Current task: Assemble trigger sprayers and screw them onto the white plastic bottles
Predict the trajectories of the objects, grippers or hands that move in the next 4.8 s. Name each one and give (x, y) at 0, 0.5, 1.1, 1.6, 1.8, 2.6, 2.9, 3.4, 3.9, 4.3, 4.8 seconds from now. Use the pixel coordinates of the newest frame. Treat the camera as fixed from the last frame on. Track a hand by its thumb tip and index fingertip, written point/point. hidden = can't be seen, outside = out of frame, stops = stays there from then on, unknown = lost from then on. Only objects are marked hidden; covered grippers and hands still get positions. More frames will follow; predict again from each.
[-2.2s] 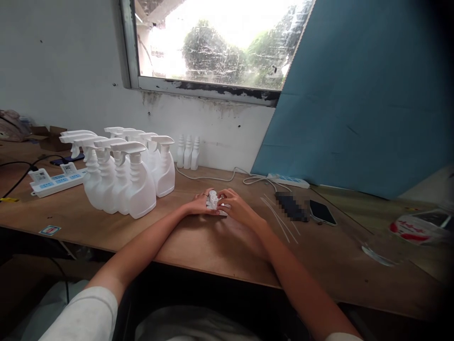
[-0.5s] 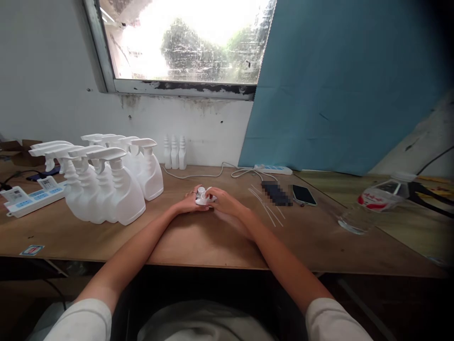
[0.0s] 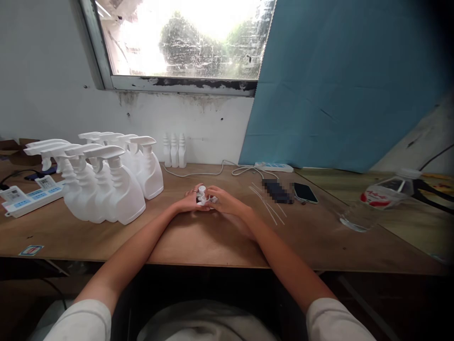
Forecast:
thin white dip tube: (265, 205) (265, 205) (265, 205) (265, 205) (265, 205) (251, 174) (216, 152) (203, 159) (200, 162) stops
right hand: (206, 204)/(205, 201) (206, 197)/(200, 186) (204, 189)/(202, 192) (200, 187)/(199, 192) (208, 178)/(204, 183) (249, 182)/(249, 182) (212, 159)/(213, 164) (201, 164)/(209, 173) (199, 166)/(208, 174) stops

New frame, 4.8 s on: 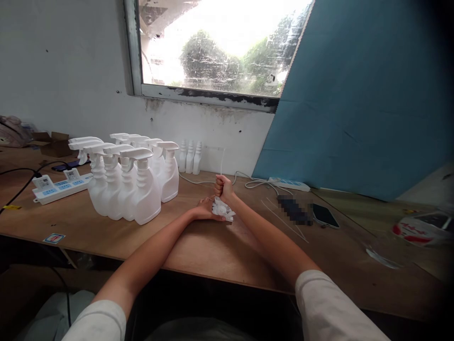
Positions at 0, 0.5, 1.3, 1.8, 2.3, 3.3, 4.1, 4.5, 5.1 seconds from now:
thin white dip tube: (221, 171) (215, 178) (221, 172) (221, 173) (221, 171) stops
thin white dip tube: (283, 220) (283, 220) (272, 216) (264, 213) (239, 169) (226, 175) (233, 171) (230, 175) (226, 179)
right hand: (217, 176)/(225, 184) (212, 179)/(221, 186) (251, 201)/(250, 197) (251, 193)/(252, 195) (232, 172)/(235, 183) (222, 176)/(228, 187) (227, 174)/(231, 187) (227, 174)/(230, 191) (225, 174)/(227, 191)

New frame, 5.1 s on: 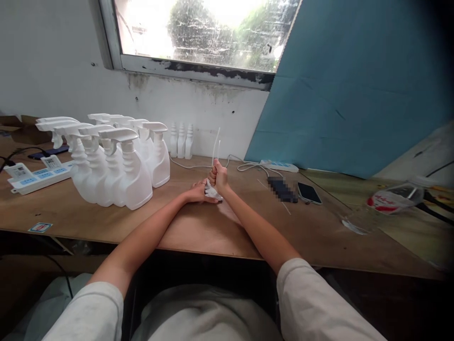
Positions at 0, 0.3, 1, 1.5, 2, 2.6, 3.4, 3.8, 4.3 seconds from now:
thin white dip tube: (217, 160) (217, 156) (219, 158) (221, 158) (222, 157) (221, 154) (223, 152) (221, 153) (227, 151)
thin white dip tube: (281, 201) (281, 201) (249, 190) (252, 177) (244, 150) (228, 157) (229, 158) (224, 160) (222, 171)
right hand: (217, 157)/(218, 173) (219, 158)/(213, 167) (244, 189)/(244, 189) (245, 176)/(245, 179) (227, 161)/(228, 175) (223, 157)/(224, 177) (221, 161)/(224, 180) (213, 167)/(219, 183) (212, 165)/(219, 180)

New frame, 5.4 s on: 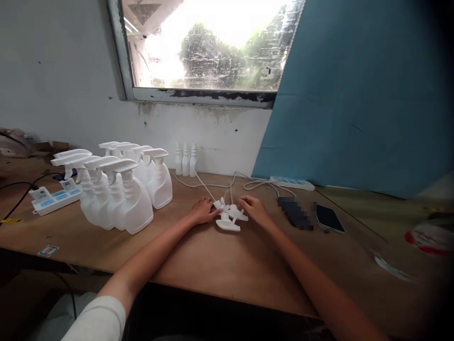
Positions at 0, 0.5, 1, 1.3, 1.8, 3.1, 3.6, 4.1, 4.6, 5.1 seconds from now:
white trigger sprayer head: (236, 213) (239, 200) (239, 200) (239, 200) (239, 200) (239, 200) (239, 200) hidden hidden hidden
white trigger sprayer head: (228, 224) (226, 225) (221, 224) (221, 226) (315, 127) (260, 146) (234, 159) (229, 173) (231, 177) (229, 179)
thin white dip tube: (231, 189) (240, 179) stops
thin white dip tube: hidden (230, 195) (231, 193) (233, 193) (264, 140) hidden hidden hidden hidden hidden
white plastic bottle: (193, 161) (193, 161) (196, 165) (205, 157) (210, 173) (232, 198) (223, 203) (222, 208) (222, 211) (221, 213)
left hand: (222, 211)/(216, 206) (200, 159)/(197, 159) (202, 154)/(195, 149) (208, 144)/(204, 141) (216, 160)/(220, 154) (251, 162)/(237, 160) (233, 147)/(233, 151) (225, 158)/(221, 162) (227, 158)/(227, 164) (223, 160)/(222, 165)
right hand: (238, 200)/(238, 204) (245, 218)/(227, 214) (234, 214)/(223, 210) (227, 212)/(221, 211) (288, 131)/(297, 126) (249, 144)/(248, 146) (234, 160)/(228, 165) (225, 173)/(227, 174) (234, 174)/(229, 177) (227, 175)/(231, 178)

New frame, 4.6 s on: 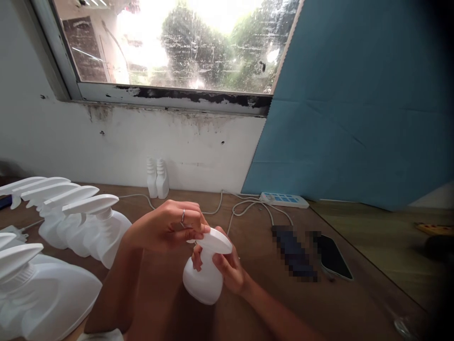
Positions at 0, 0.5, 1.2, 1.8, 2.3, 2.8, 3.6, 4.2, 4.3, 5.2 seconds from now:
white trigger sprayer head: (214, 242) (210, 244) (209, 246) (210, 248) (211, 249) (213, 244) (209, 243) (212, 241) (214, 242) (212, 280)
white plastic bottle: (204, 277) (202, 280) (197, 283) (197, 278) (199, 276) (200, 274) (199, 275) (201, 275) (200, 279) outside
left hand: (202, 234)/(203, 240) (197, 234)/(195, 240) (197, 238)/(198, 241) (197, 240)/(200, 248) (197, 238)/(191, 249) (199, 235)/(193, 245) (195, 234)/(192, 244) (201, 235)/(196, 242) (203, 239)/(196, 243) (203, 296)/(183, 277)
right hand: (216, 256)/(209, 249) (204, 261)/(212, 250) (212, 265)/(199, 249) (206, 263)/(203, 251) (214, 262)/(193, 254) (217, 258)/(198, 245) unknown

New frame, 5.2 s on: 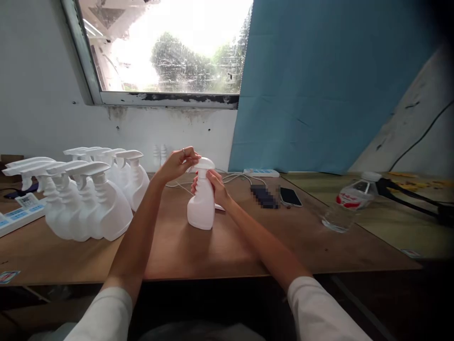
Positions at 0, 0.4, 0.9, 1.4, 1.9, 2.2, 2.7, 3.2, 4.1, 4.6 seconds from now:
white trigger sprayer head: (204, 164) (204, 166) (204, 166) (204, 165) (204, 166) (204, 166) (204, 166) (205, 167) (152, 164) (137, 157)
white plastic bottle: (201, 204) (202, 205) (202, 206) (202, 205) (203, 206) (202, 206) (203, 207) (203, 207) (149, 198) (146, 200)
left hand: (200, 162)/(191, 165) (200, 163)/(190, 165) (200, 163)/(189, 166) (200, 163)/(188, 165) (199, 164)/(188, 166) (201, 165)/(188, 167) (200, 165)/(188, 166) (200, 165)/(188, 166) (148, 165)/(149, 165) (135, 159)/(134, 159)
right hand: (208, 173)/(200, 176) (205, 176)/(201, 175) (201, 178)/(201, 172) (204, 176)/(201, 175) (204, 176)/(201, 174) (204, 176)/(201, 175) (204, 177)/(202, 176) (205, 176)/(199, 178) (205, 193)/(205, 184) (217, 200)/(209, 197)

